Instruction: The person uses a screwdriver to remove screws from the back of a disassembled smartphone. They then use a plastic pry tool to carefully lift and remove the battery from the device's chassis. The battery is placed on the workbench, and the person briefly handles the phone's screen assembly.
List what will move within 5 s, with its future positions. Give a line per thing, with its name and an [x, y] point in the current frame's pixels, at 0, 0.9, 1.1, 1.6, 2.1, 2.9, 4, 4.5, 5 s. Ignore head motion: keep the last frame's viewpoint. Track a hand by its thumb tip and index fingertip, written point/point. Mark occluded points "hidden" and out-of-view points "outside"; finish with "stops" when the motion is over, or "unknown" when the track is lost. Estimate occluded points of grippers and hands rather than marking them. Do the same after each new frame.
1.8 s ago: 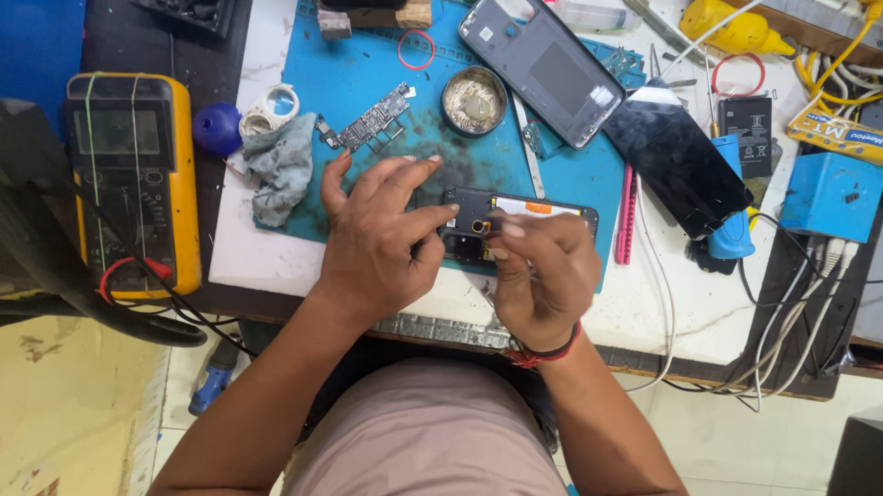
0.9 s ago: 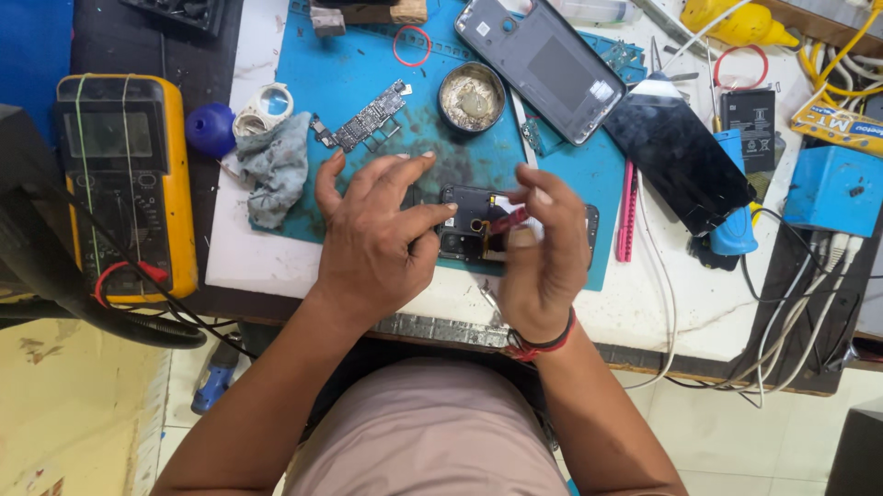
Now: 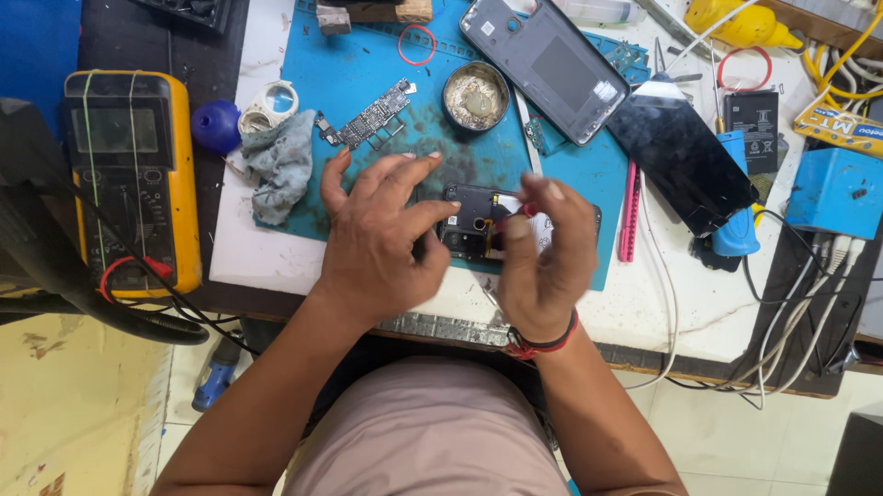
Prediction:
red precision screwdriver: [521, 216] [527, 257] [523, 260] [511, 267] [522, 259] [502, 258] [496, 246] [483, 250] [495, 247]
left hand: [434, 238]/[449, 213] [435, 241]/[452, 197] [433, 237]/[451, 201] [423, 231]/[450, 205] [423, 231]/[449, 207] [473, 265]/[461, 166] [469, 261]/[458, 175] [465, 260]/[454, 170] [436, 176]/[465, 146]
right hand: [522, 220]/[545, 188] [538, 269]/[571, 251] [528, 272]/[553, 255] [500, 276]/[527, 277] [530, 267]/[557, 259] [511, 264]/[515, 254] [497, 250]/[508, 235] [488, 254]/[486, 243] [503, 256]/[503, 244]

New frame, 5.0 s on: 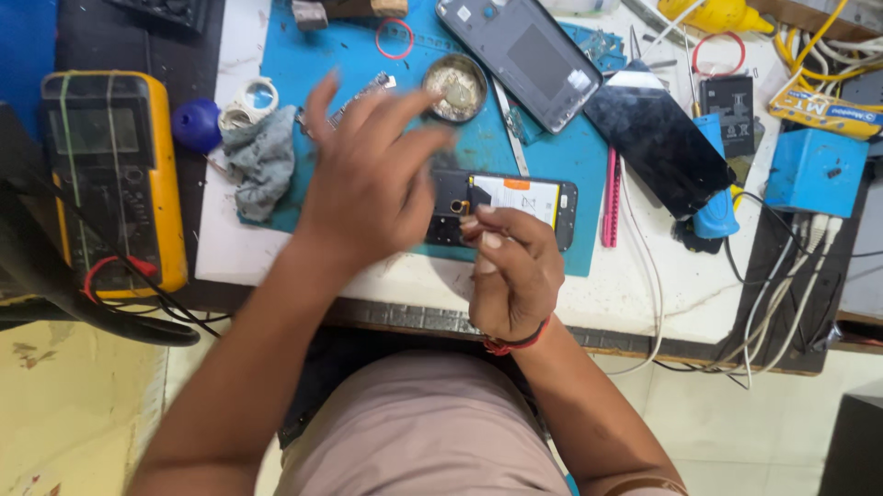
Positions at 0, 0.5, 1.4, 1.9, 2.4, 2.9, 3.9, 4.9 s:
red precision screwdriver: [479, 237] [480, 231] [487, 225] [502, 223] [469, 237] [452, 241] [439, 235] [451, 234]
grey phone back cover: [520, 55] [559, 36] [534, 38] stops
metal tweezers: [512, 128] [561, 106] [543, 101] stops
left hand: [419, 170]/[446, 139] [523, 83]/[528, 77] [450, 263]/[439, 214] [402, 210]/[409, 182] [405, 243]/[410, 194] [433, 253]/[425, 207] stops
right hand: [487, 246]/[486, 233] [485, 240]/[487, 225] [497, 233]/[512, 203] [505, 230]/[545, 204] [463, 240]/[486, 228] [454, 240]/[454, 229] [444, 238]/[435, 221] [463, 237]/[462, 216]

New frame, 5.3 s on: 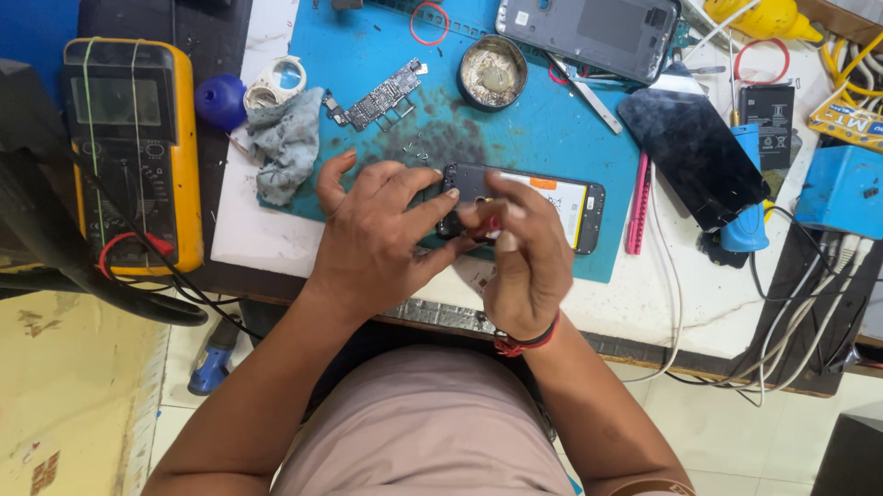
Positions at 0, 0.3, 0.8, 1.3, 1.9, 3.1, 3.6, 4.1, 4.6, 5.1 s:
red precision screwdriver: [490, 225] [491, 218] [518, 207] [493, 216] [458, 257] [461, 204] [459, 206] [462, 217] [534, 196] [557, 225]
left hand: [464, 245]/[452, 201] [460, 245]/[453, 200] [428, 193]/[431, 174] [430, 192]/[418, 154] [440, 206]/[437, 191] [431, 251]/[446, 191] [459, 247]/[450, 170] [460, 246]/[448, 169] [455, 223]/[448, 209] [479, 257]/[464, 142]
right hand: [508, 230]/[506, 202] [483, 229]/[505, 201] [522, 217]/[568, 193] [494, 226]/[530, 195] [440, 264]/[452, 260] [458, 224]/[468, 204] [463, 221]/[472, 188] [465, 223]/[475, 201] [546, 204]/[604, 172] [532, 223]/[516, 192]

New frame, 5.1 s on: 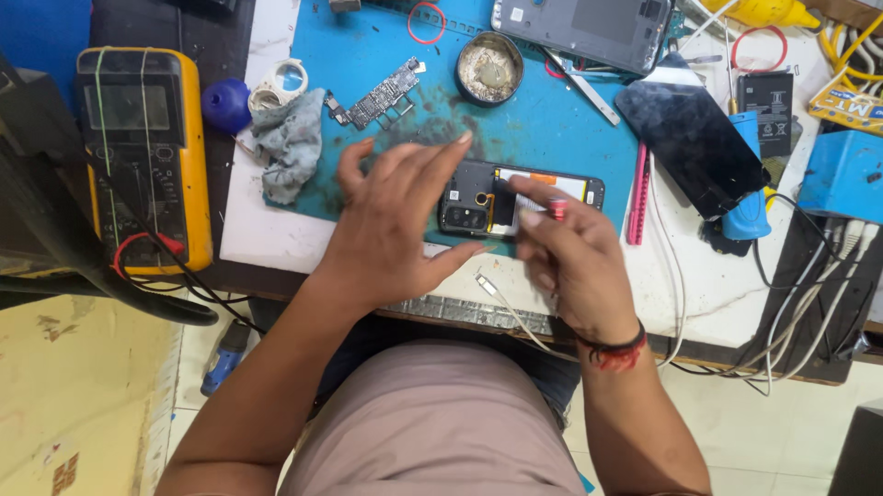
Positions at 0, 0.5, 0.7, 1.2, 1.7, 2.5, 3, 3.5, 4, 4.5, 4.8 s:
red precision screwdriver: [556, 220] [551, 232] [551, 230] [557, 227] [561, 215] [554, 223] [532, 205] [537, 212] [527, 202] [538, 198] [560, 117]
black plastic motherboard cover: [468, 197] [468, 197] [468, 197] [468, 197] [468, 197] [468, 197] [464, 196] [467, 198] [463, 201] [462, 206] [420, 143]
small round sensor with orange flex cable: [483, 200] [483, 200] [483, 200] [483, 200] [483, 200] [483, 200] [478, 205] [483, 206] [478, 209] [485, 208] [508, 122]
left hand: [479, 253]/[460, 139] [482, 245]/[469, 134] [482, 244]/[468, 132] [482, 247]/[464, 132] [482, 247]/[466, 134] [481, 249]/[471, 135] [476, 250]/[469, 137] [480, 250]/[468, 139] [477, 257]/[467, 141] [482, 261]/[466, 144] [452, 193]/[399, 82]
right hand: [531, 219]/[515, 188] [527, 209]/[501, 187] [533, 199]/[501, 183] [534, 186]/[503, 183] [531, 173]/[503, 185] [523, 176]/[504, 185] [494, 215]/[488, 201] [501, 227]/[508, 182] [490, 212]/[497, 177] [496, 212]/[509, 179] [514, 121]/[533, 88]

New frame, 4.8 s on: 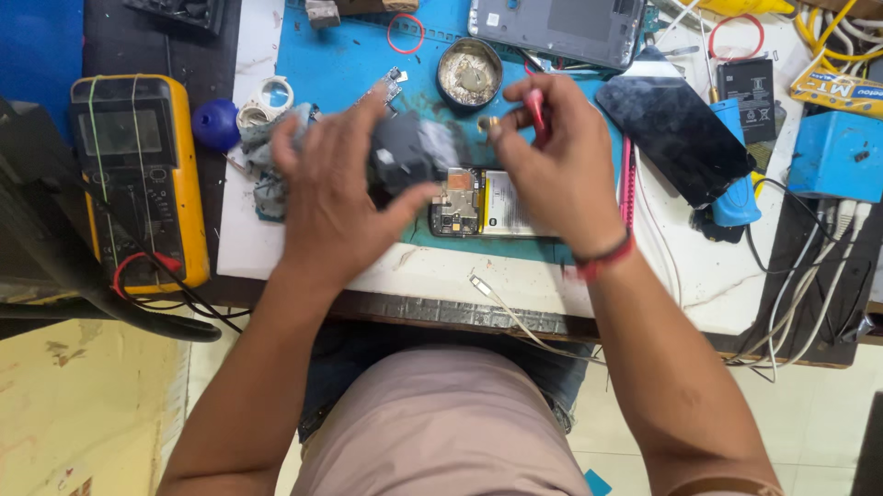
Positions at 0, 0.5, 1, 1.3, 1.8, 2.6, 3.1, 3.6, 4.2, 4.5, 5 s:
red precision screwdriver: [538, 117] [655, 140] [666, 186] [667, 184] [661, 185] [657, 183] [631, 179] stops
black plastic motherboard cover: [404, 152] [373, 130] stops
left hand: [438, 198]/[378, 94] [467, 253]/[438, 147] [483, 252]/[459, 146] [482, 253]/[460, 147] [482, 253]/[457, 147] [484, 244]/[471, 207] [479, 248]/[472, 203] [479, 250]/[472, 209] [480, 249]/[475, 201] [484, 244]/[474, 203] [492, 260]/[478, 203]
right hand: [494, 124]/[509, 91] [657, 137]/[678, 121] [691, 189]/[734, 174] [696, 189]/[739, 173] [685, 189]/[730, 172] [672, 184]/[719, 171] [644, 176]/[671, 163] [641, 161]/[661, 154] [615, 165]/[641, 160] [617, 167]/[645, 161] [625, 165]/[654, 154]

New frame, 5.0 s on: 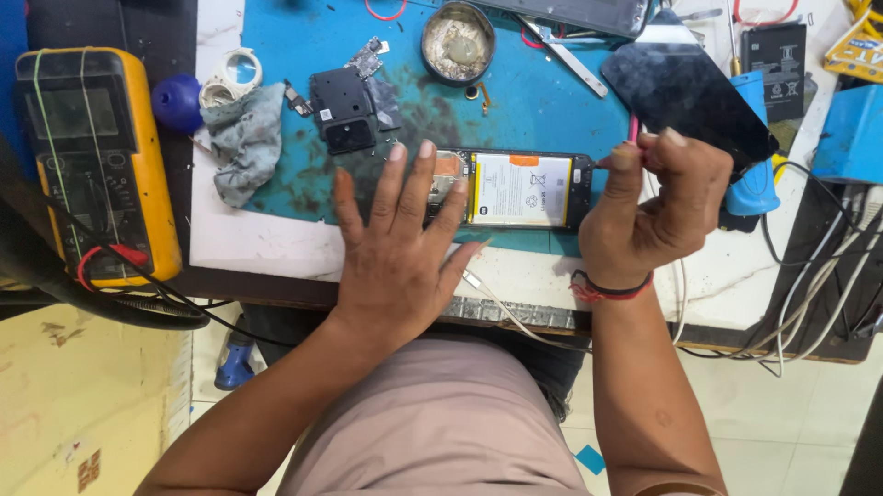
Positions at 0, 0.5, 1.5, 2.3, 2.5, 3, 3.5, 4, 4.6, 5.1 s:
red precision screwdriver: [635, 158] [632, 160] [645, 152] [658, 143] [643, 149] [620, 154] [623, 151] [646, 163] [634, 143] [617, 154]
opened smartphone with white battery: [504, 189] [502, 191] [506, 192] [506, 192] [505, 193] [491, 196] [478, 195] stops
left hand: [479, 248]/[463, 186] [478, 253]/[458, 198] [498, 267]/[477, 201] [499, 252]/[474, 159] [499, 244]/[463, 117] [486, 252]/[454, 160] [526, 241]/[516, 203] [531, 229]/[523, 198] [529, 219]/[509, 207] [529, 220]/[509, 210]
right hand: [626, 145]/[660, 133] [637, 147]/[670, 134] [667, 134]/[708, 114] [674, 141]/[708, 111] [671, 138]/[707, 112] [640, 156]/[670, 124] [643, 161]/[678, 122] [660, 172]/[723, 139] [647, 151]/[704, 118] [632, 161]/[684, 134]

